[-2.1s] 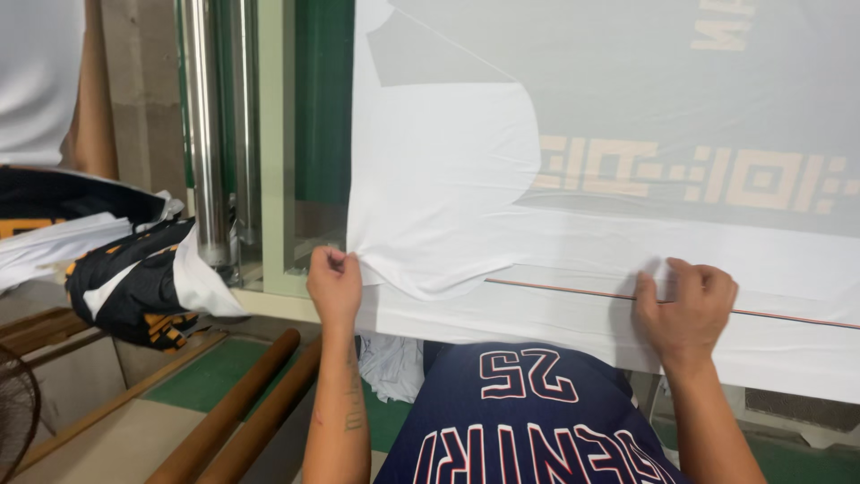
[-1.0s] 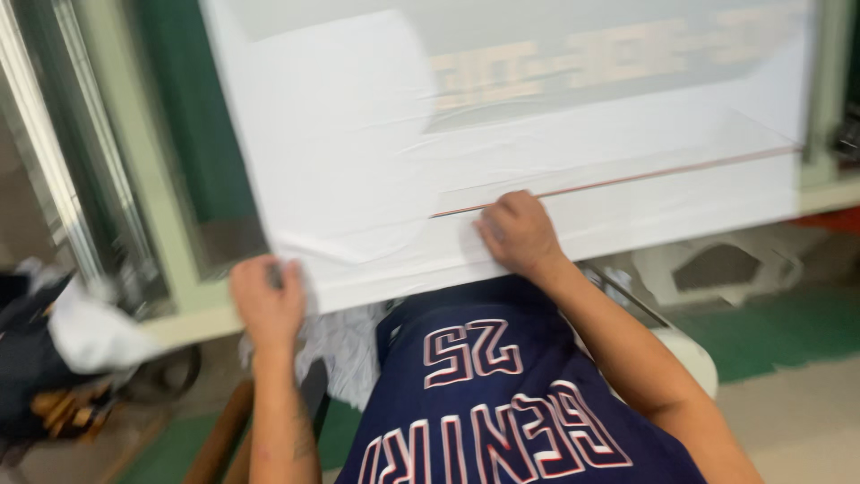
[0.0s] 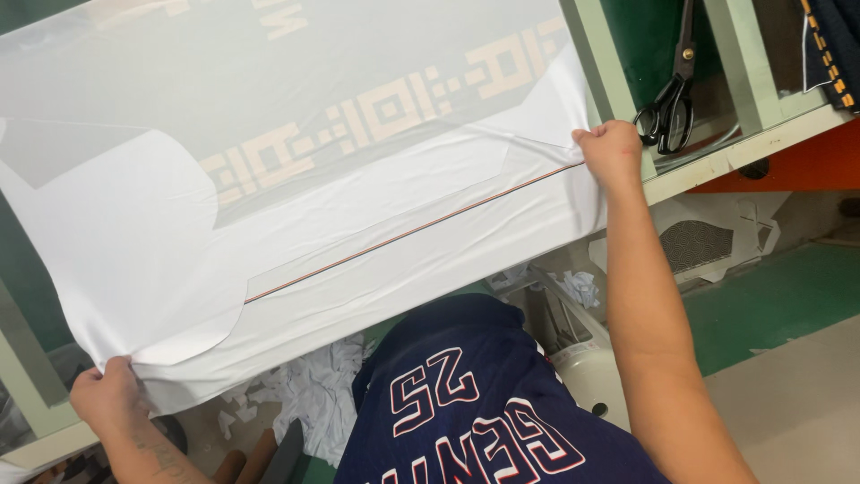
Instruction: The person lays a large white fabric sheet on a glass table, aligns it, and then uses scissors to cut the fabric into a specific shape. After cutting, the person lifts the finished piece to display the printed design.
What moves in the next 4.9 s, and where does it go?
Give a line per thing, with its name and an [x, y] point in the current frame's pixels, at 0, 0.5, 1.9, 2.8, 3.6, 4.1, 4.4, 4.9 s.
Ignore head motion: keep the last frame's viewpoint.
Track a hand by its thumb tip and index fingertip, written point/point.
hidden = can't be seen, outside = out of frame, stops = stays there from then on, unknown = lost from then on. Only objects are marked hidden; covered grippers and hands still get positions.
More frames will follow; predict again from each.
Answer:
white printed fabric sheet: [309, 161] [319, 186] [333, 194] [332, 201] [359, 181] [344, 192] [327, 195] [324, 191]
left hand: [122, 349]/[116, 356] [129, 408]/[125, 416] [400, 314]/[395, 302] [401, 309]/[399, 304] [403, 322]/[397, 313] [287, 370]/[270, 359] [206, 405]/[180, 385] [156, 335]/[117, 311]
right hand: [575, 132]/[589, 144] [597, 202]/[611, 210] [598, 216]/[612, 223] [597, 224]/[612, 227] [573, 204]/[588, 182] [484, 248]/[490, 228] [400, 324]/[394, 292] [391, 316]/[398, 276]

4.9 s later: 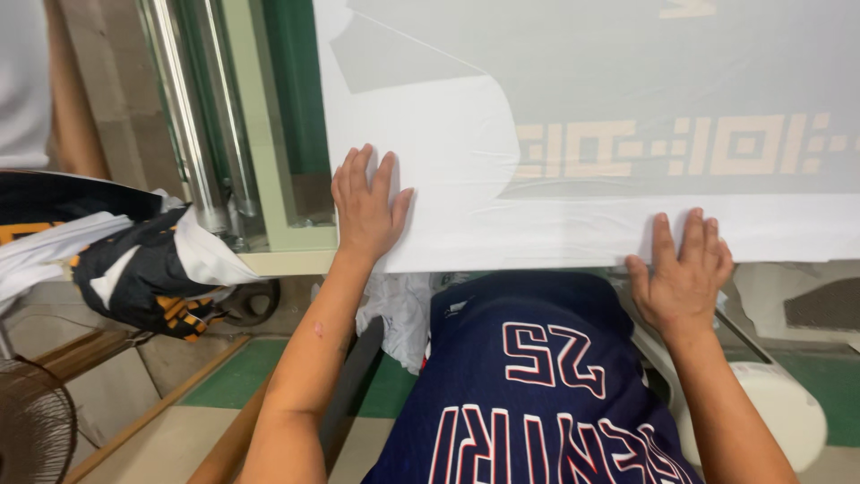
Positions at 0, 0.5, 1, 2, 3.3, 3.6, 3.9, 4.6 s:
white printed fabric sheet: [658, 101] [659, 89] [652, 91] [642, 97] outside outside outside [834, 107]
left hand: [407, 195]/[392, 159] [339, 139]/[320, 113] outside outside outside outside outside outside
right hand: [630, 259]/[661, 221] [667, 253]/[696, 242] [617, 270]/[647, 253] [688, 269]/[713, 263] outside outside outside outside

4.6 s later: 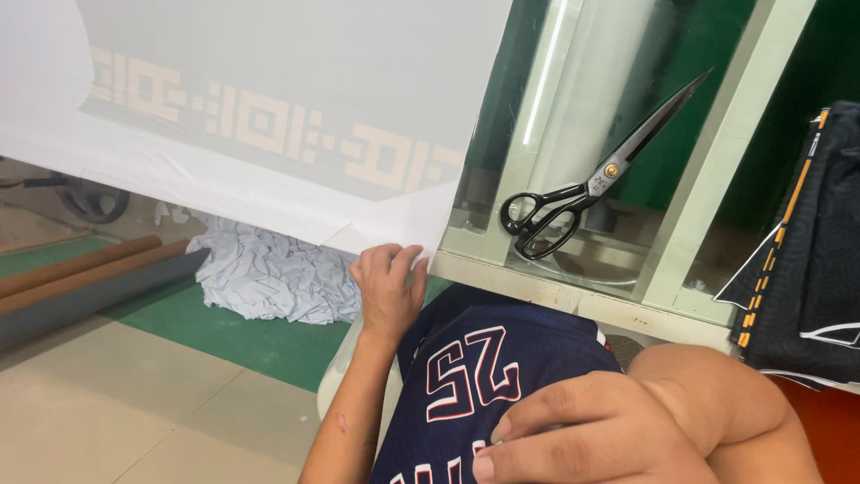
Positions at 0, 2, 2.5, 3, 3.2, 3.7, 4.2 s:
white printed fabric sheet: [242, 87] [304, 113] [300, 108] [313, 116] [362, 134] [404, 140] [423, 135]
black-handled tailor scissors: [595, 183] [595, 183] [594, 182] [619, 208] [678, 220] [613, 155] [582, 165]
left hand: [423, 263]/[418, 250] [426, 268]/[418, 261] [425, 243]/[400, 214] [426, 252]/[402, 234] [429, 256]/[403, 242] [437, 259]/[408, 248] [442, 259]/[412, 248]
right hand: outside/[540, 469] outside [551, 216]/[577, 192] [645, 271]/[660, 234] [710, 279]/[749, 248] [669, 184]/[697, 142] [629, 196]/[654, 155]

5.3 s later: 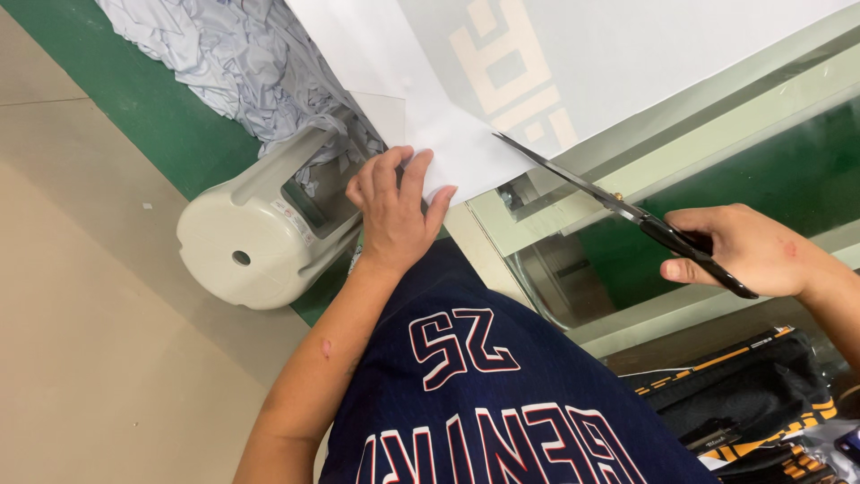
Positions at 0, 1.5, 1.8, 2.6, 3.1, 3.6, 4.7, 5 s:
white printed fabric sheet: [564, 60] [564, 59] [568, 58] [574, 23] [573, 30] outside outside outside
black-handled tailor scissors: [634, 215] [590, 188] [582, 199] [504, 200] [506, 205] [484, 157] [463, 106] [452, 78]
left hand: [450, 191]/[427, 155] [455, 194]/[430, 158] [456, 195]/[432, 160] [438, 139]/[415, 96] [437, 141]/[415, 99] [431, 135]/[400, 88] [426, 127]/[397, 80] [364, 18]/outside
right hand: [648, 272]/[699, 259] [605, 241]/[654, 236] [595, 256]/[646, 250] [507, 272]/[530, 282] [509, 279]/[544, 285] [489, 227]/[515, 239] [465, 180]/[504, 202] [459, 150]/[492, 175]

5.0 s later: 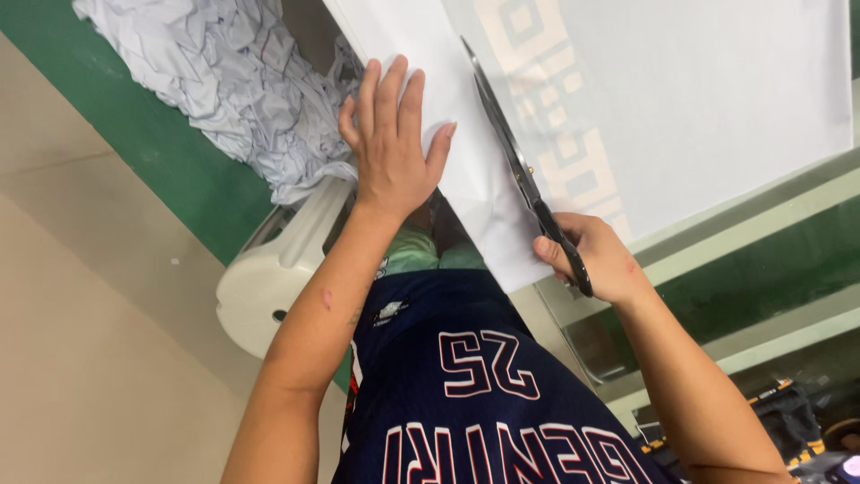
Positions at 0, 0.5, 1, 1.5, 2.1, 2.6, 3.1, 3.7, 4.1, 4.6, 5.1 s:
white printed fabric sheet: [645, 87] [628, 60] [616, 30] [611, 6] outside outside outside outside outside outside outside
black-handled tailor scissors: [529, 186] [516, 169] [500, 127] [491, 100] [488, 88] [465, 47] [455, 29] outside outside outside outside
left hand: [450, 130]/[418, 80] [448, 135]/[419, 84] [452, 140]/[424, 90] [449, 140]/[426, 90] [426, 83]/[402, 18] outside outside outside outside [390, 5]/outside [391, 13]/outside
right hand: [532, 242]/[550, 256] [515, 232]/[550, 251] [501, 190]/[525, 211] [492, 165]/[518, 190] [487, 148]/[507, 171] [462, 107]/[491, 137] [450, 93]/[479, 126] [432, 58]/[466, 92] [422, 39]/[472, 75] outside/[447, 26] outside

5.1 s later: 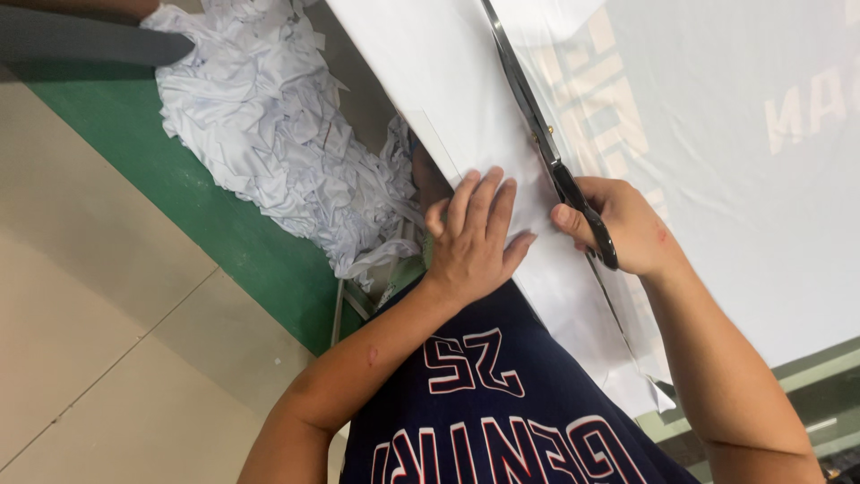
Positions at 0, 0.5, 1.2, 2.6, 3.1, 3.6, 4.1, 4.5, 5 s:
white printed fabric sheet: [712, 161] [712, 146] [717, 113] [701, 111] [701, 111] [723, 156] [701, 208] [685, 201] [693, 234]
black-handled tailor scissors: [548, 145] [532, 100] [504, 48] [419, 225] [493, 328] [664, 439] [675, 443] stops
white fabric offcut strip: [511, 188] [485, 155] [462, 127] [262, 117] hidden hidden hidden hidden hidden
left hand: [531, 236]/[510, 185] [526, 234]/[509, 184] [526, 220]/[515, 194] [186, 91]/[198, 90] [355, 176]/[373, 176] [522, 214]/[538, 213] [783, 261]/[819, 269] [838, 276]/outside outside
right hand: [551, 212]/[570, 226] [536, 169]/[557, 189] [503, 118]/[534, 144] [378, 274]/[387, 292] [432, 302]/[421, 318] [633, 400]/[613, 417] [651, 335]/[631, 353] [628, 318]/[615, 337] [654, 352]/[653, 363]

